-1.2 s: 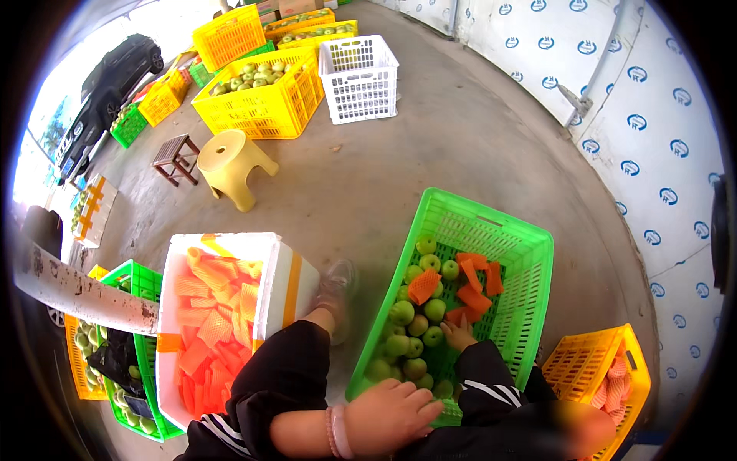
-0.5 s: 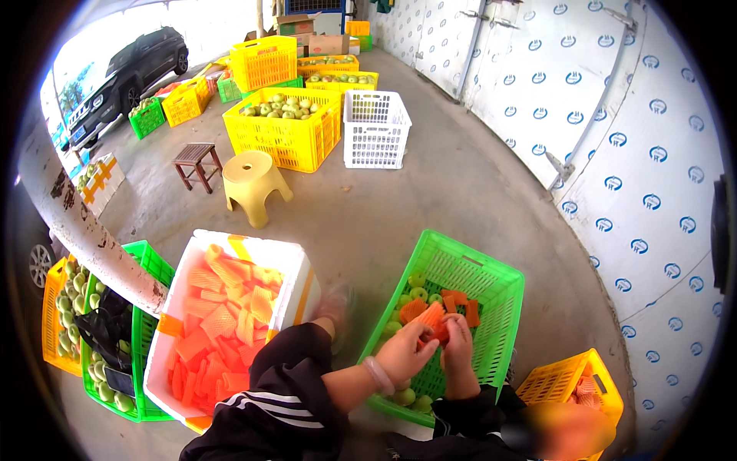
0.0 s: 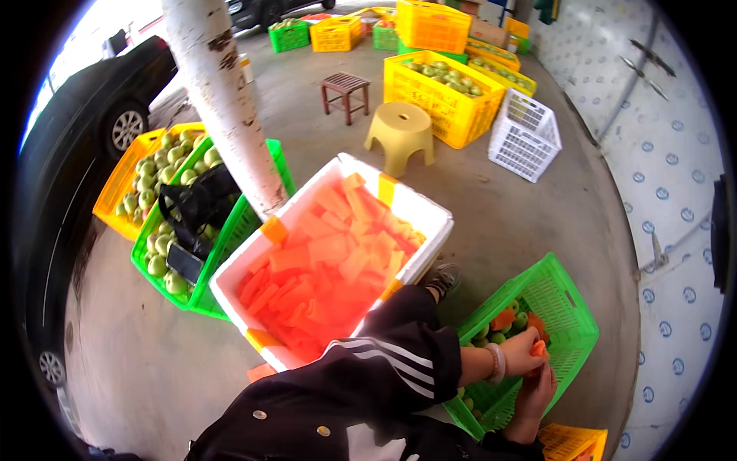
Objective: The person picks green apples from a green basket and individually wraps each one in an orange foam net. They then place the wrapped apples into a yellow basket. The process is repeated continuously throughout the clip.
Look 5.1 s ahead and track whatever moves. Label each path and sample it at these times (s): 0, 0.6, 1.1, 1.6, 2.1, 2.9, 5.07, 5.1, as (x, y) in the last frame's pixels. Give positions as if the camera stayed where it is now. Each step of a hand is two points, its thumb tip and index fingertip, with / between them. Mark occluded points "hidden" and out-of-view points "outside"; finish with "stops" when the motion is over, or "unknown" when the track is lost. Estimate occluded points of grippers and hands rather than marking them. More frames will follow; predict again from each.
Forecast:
orange foam net: (538, 350) (541, 348) (542, 356) (501, 387) (471, 406) (533, 357) (545, 353) (546, 352)
green apple: hidden hidden hidden hidden hidden (524, 356) (553, 359) (553, 357)
left hand: (542, 359)/(536, 343) (533, 349)/(536, 341) (527, 377)/(531, 370) (485, 439)/(491, 435) (475, 435)/(474, 431) (522, 358)/(513, 343) (526, 378)/(547, 366) (526, 379)/(548, 368)
right hand: (548, 364)/(540, 364) (523, 372)/(531, 356) (560, 372)/(551, 348) (505, 377)/(506, 380) (458, 415)/(464, 411) (516, 361)/(526, 349) (555, 367)/(567, 346) (555, 368)/(568, 347)

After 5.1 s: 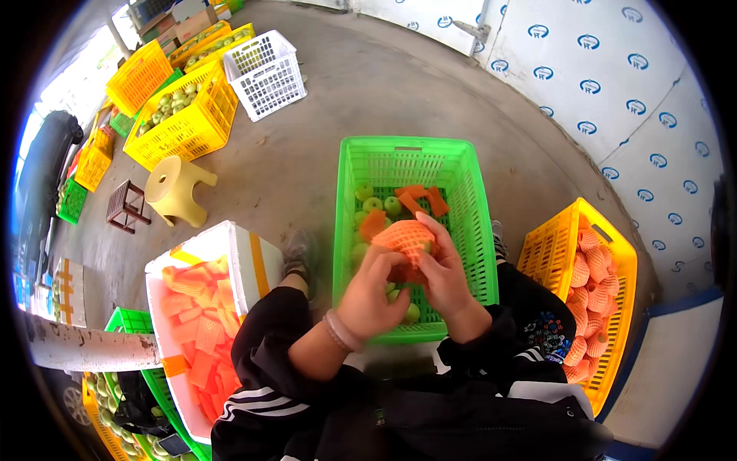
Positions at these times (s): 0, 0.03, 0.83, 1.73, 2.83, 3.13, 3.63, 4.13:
orange foam net: (403, 242) (403, 240) (389, 280) (598, 274) hidden hidden hidden hidden
orange foam net: (426, 228) (426, 228) (426, 228) (426, 228) (423, 251) (401, 244) (427, 304) (406, 293)
left hand: (402, 288)/(408, 260) (403, 290)/(411, 261) (406, 295)/(391, 262) (402, 345)/(404, 323) (411, 340)/(412, 326) (417, 290)/(412, 274) (427, 287)/(418, 283) (401, 281)/(396, 278)
right hand: (419, 252)/(418, 214) (421, 251)/(420, 214) (381, 276)/(383, 261) (590, 280)/(594, 278) (424, 259)/(427, 249) (403, 245)/(404, 225) (433, 287)/(425, 281) (419, 303)/(414, 294)

